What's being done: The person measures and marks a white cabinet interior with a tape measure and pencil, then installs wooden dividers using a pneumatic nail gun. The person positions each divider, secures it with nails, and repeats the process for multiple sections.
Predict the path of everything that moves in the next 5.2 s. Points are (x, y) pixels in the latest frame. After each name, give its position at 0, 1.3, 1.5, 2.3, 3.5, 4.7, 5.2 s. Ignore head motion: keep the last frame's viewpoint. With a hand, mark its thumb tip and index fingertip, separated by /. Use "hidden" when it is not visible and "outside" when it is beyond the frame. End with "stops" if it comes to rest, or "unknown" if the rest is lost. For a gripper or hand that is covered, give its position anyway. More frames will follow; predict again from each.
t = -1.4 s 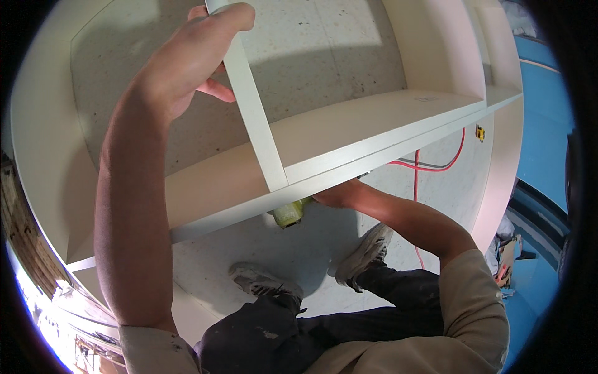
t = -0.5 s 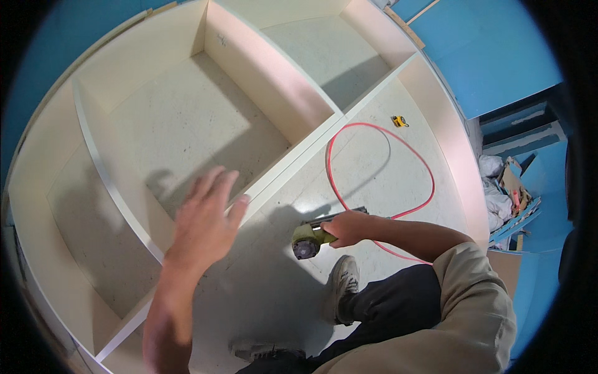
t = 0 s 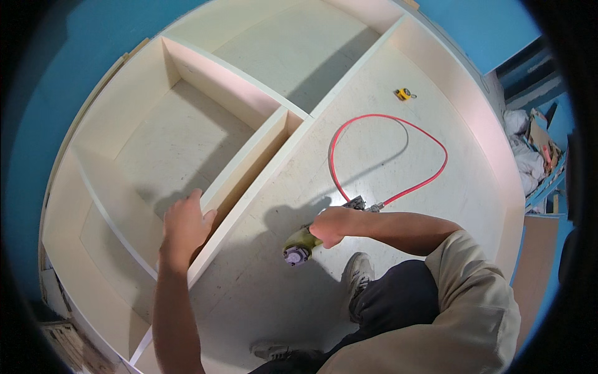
green pneumatic nail gun: (308, 239) (380, 241) (498, 196) outside hidden (90, 65) (101, 72)
short white wooden board: (234, 176) (167, 180) (172, 318) (254, 349) (391, 25) (160, 123) (129, 111)
red air hose: (402, 121) (402, 121) (404, 130) hidden hidden (277, 3) (243, 27)
left hand: (214, 211)/(199, 195) (81, 259)/(67, 228) outside outside outside/(432, 17) (159, 85)/(170, 83) (142, 81)/(143, 90)
right hand: (331, 241)/(329, 236) (399, 251)/(395, 241) (502, 216)/(506, 211) outside unknown

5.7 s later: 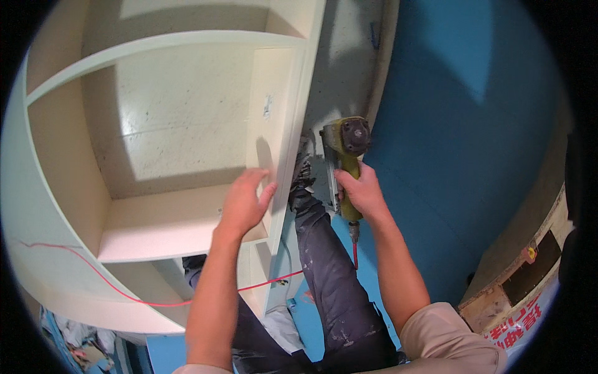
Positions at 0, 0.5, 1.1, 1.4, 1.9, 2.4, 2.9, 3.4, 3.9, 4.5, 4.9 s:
green pneumatic nail gun: (347, 157) (345, 131) (360, 95) (352, 91) (351, 96) (351, 94) (358, 95) (357, 99) (350, 88) (328, 88) (318, 91)
red air hose: (149, 303) (271, 275) (305, 244) (308, 240) (309, 241) (307, 243) (289, 255) (280, 269) (277, 288) (296, 271) (297, 266)
left hand: (272, 183)/(264, 167) (258, 56)/(258, 41) (257, 45)/(258, 45) (256, 48)/(259, 45) (256, 46)/(258, 45) (258, 45)/(259, 45) (271, 56)/(268, 48) (297, 59)/(277, 55) (167, 80)/(200, 60) (187, 90)/(222, 61) (187, 88)/(217, 63)
right hand: (336, 170)/(338, 174) (333, 144)/(335, 146) (371, 99)/(353, 86) (359, 99)/(341, 87) (361, 106)/(339, 89) (361, 107)/(341, 91) (366, 105)/(349, 91) (364, 107)/(354, 97) (353, 102)/(342, 84) (330, 101)/(318, 85) (321, 102)/(311, 88)

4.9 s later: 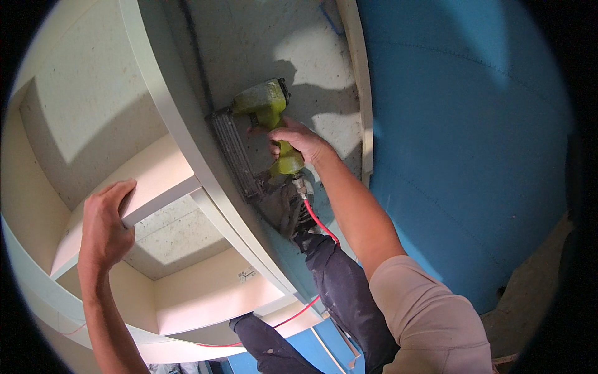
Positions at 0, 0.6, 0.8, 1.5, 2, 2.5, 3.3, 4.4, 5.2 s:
green pneumatic nail gun: (263, 126) (272, 132) (286, 136) (299, 141) (300, 153) (295, 169) (293, 174) (77, 356) hidden
short white wooden board: (237, 241) (237, 241) (237, 241) (205, 207) (199, 223) (175, 230) (118, 264) hidden hidden
red air hose: (297, 314) (291, 316) (287, 321) (209, 351) (207, 359) (206, 365) (199, 367) (151, 351) outside
left hand: (122, 220)/(131, 186) (125, 213)/(134, 183) (125, 208)/(135, 182) (248, 246)/(210, 227) (224, 254)/(199, 240) (207, 277)/(205, 278) (127, 266)/(134, 259) outside outside
right hand: (270, 137)/(256, 126) (274, 140)/(266, 133) (287, 144)/(285, 136) (296, 152)/(301, 145) (295, 161)/(301, 156) (296, 182)/(302, 171) (296, 189)/(302, 173) (80, 362)/(72, 338) unknown

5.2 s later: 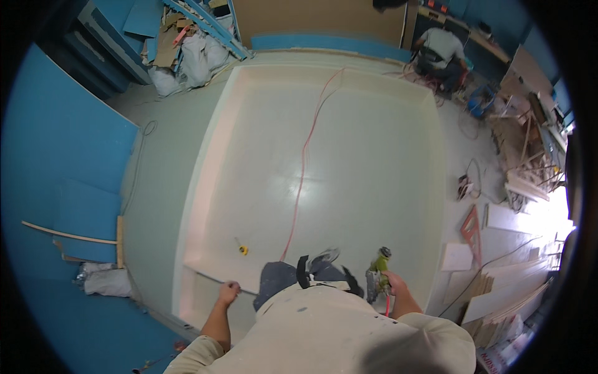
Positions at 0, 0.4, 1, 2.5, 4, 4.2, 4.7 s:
green pneumatic nail gun: (378, 274) (403, 229) hidden hidden (373, 39) (371, 43) (362, 49)
red air hose: (299, 192) (311, 141) (331, 94) (296, 159) (361, 17) (360, 29) (348, 35)
left hand: (237, 287)/(239, 289) (273, 261)/(269, 263) (336, 123)/(333, 128) (388, 106)/(384, 106) (354, 3)/(349, 1) (356, 21)/(351, 21) (344, 29)/(340, 29)
right hand: (382, 273)/(379, 277) (400, 241)/(402, 241) (382, 235)/(384, 242) (314, 117)/(310, 120) (391, 155)/(390, 154) (393, 119)/(391, 121) (400, 119)/(398, 121)

